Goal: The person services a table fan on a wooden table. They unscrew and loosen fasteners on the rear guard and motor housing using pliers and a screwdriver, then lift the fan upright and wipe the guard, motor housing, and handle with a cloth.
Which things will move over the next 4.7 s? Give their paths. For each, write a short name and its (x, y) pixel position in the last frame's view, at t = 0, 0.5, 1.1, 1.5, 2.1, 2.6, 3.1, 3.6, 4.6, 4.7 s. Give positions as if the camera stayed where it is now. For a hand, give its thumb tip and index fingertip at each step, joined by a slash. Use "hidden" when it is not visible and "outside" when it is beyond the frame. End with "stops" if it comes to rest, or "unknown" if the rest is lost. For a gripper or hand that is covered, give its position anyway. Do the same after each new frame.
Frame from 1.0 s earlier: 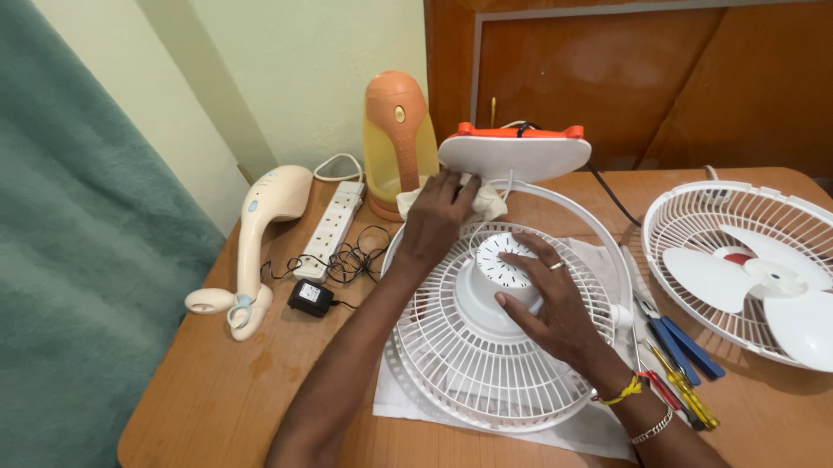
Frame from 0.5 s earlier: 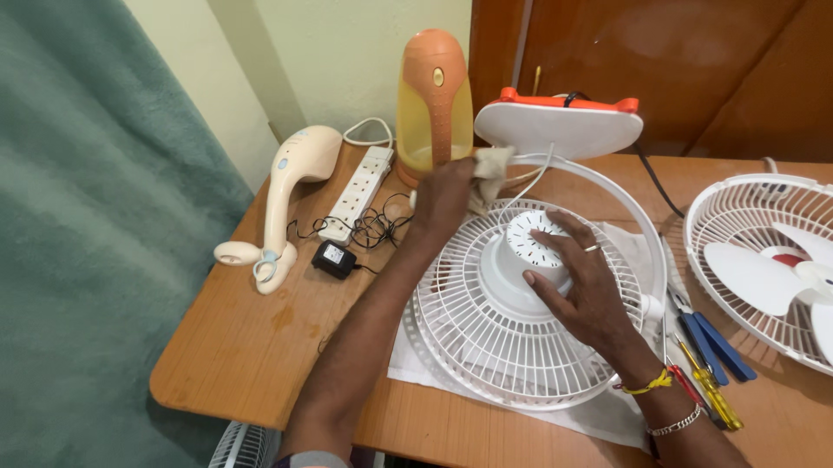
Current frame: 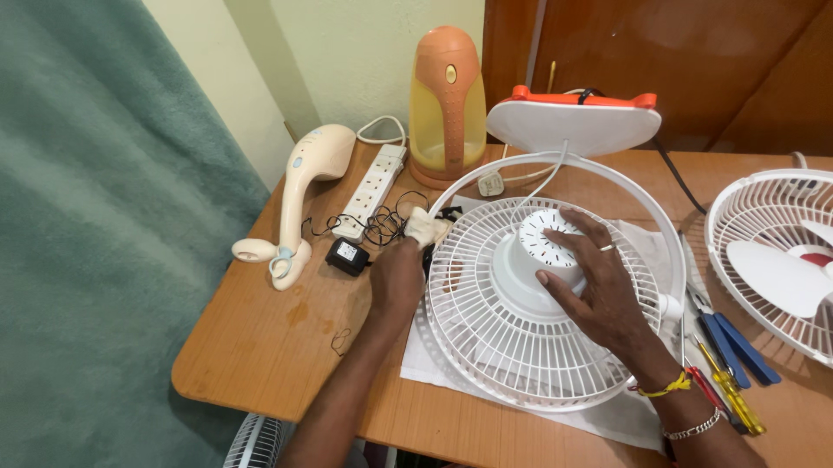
cream and black wiping cloth: (426, 227) (538, 235) (616, 136) (589, 122) (642, 170) (601, 308) (596, 323) (603, 337) (618, 412) (652, 412)
left hand: (416, 252)/(414, 254) (554, 268)/(549, 233) (517, 25)/(532, 92) (548, 81)/(531, 109) (512, 130)/(493, 89) (502, 302)/(495, 257) (507, 306)/(496, 258) (513, 340)/(503, 290) (549, 401)/(529, 322) (551, 401)/(529, 322)
right hand: (541, 277)/(545, 236) (551, 266)/(553, 226) (518, 147)/(500, 120) (598, 140)/(586, 124) (656, 194)/(662, 164) (607, 341)/(605, 312) (609, 352)/(610, 327) (605, 358)/(601, 327) (638, 407)/(629, 374) (661, 391)/(658, 351)

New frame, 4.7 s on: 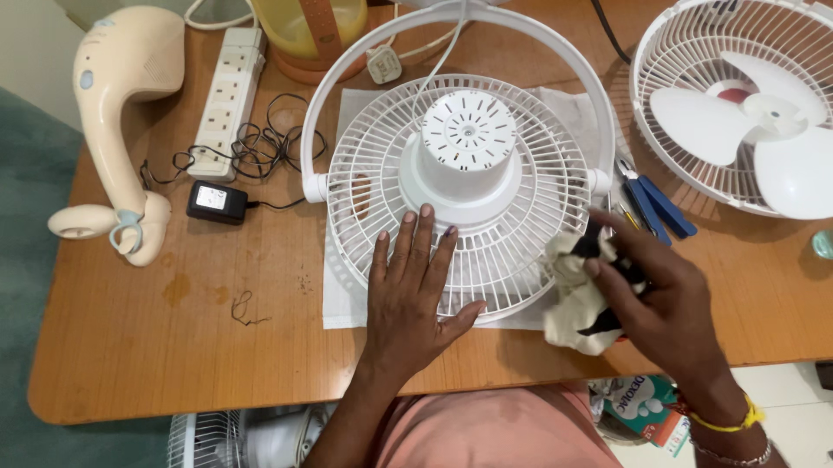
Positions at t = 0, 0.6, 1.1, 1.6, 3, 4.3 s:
cream and black wiping cloth: (583, 291) (543, 295) (527, 300) (535, 283) (524, 294) (508, 295)
left hand: (485, 302)/(451, 227) (495, 307)/(467, 249) (509, 275)/(514, 259) (491, 279)/(485, 258) (496, 282)/(490, 239) (466, 292)/(471, 227)
right hand: (591, 269)/(586, 229) (531, 269)/(531, 249) (528, 286)/(517, 249) (523, 267)/(534, 254) (526, 272)/(523, 253) (502, 265)/(505, 251)

